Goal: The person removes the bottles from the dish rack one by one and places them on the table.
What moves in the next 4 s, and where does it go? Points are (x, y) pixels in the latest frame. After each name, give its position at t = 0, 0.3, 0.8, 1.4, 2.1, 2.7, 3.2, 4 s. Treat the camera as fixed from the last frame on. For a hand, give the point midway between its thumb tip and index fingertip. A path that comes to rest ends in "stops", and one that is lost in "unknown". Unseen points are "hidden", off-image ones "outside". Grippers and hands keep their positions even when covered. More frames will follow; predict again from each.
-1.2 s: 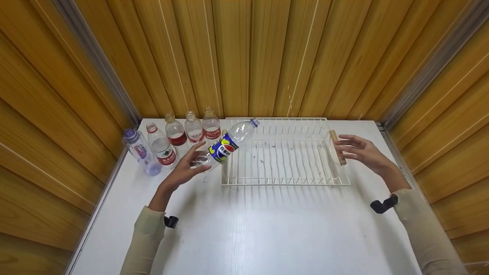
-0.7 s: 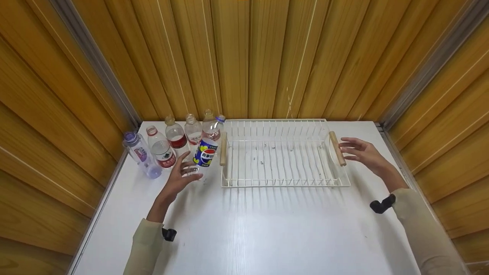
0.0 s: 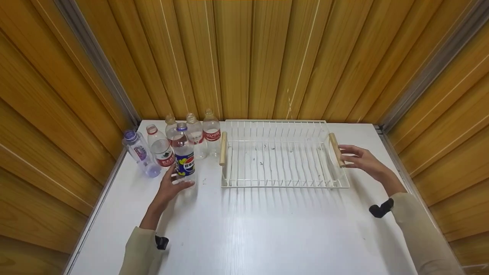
clear Pepsi bottle with blue label: (184, 157) (174, 164) (140, 176) (116, 181) (115, 175) (121, 169) (123, 166) (125, 165)
left hand: (189, 173) (179, 179) (150, 191) (131, 193) (129, 188) (131, 183) stops

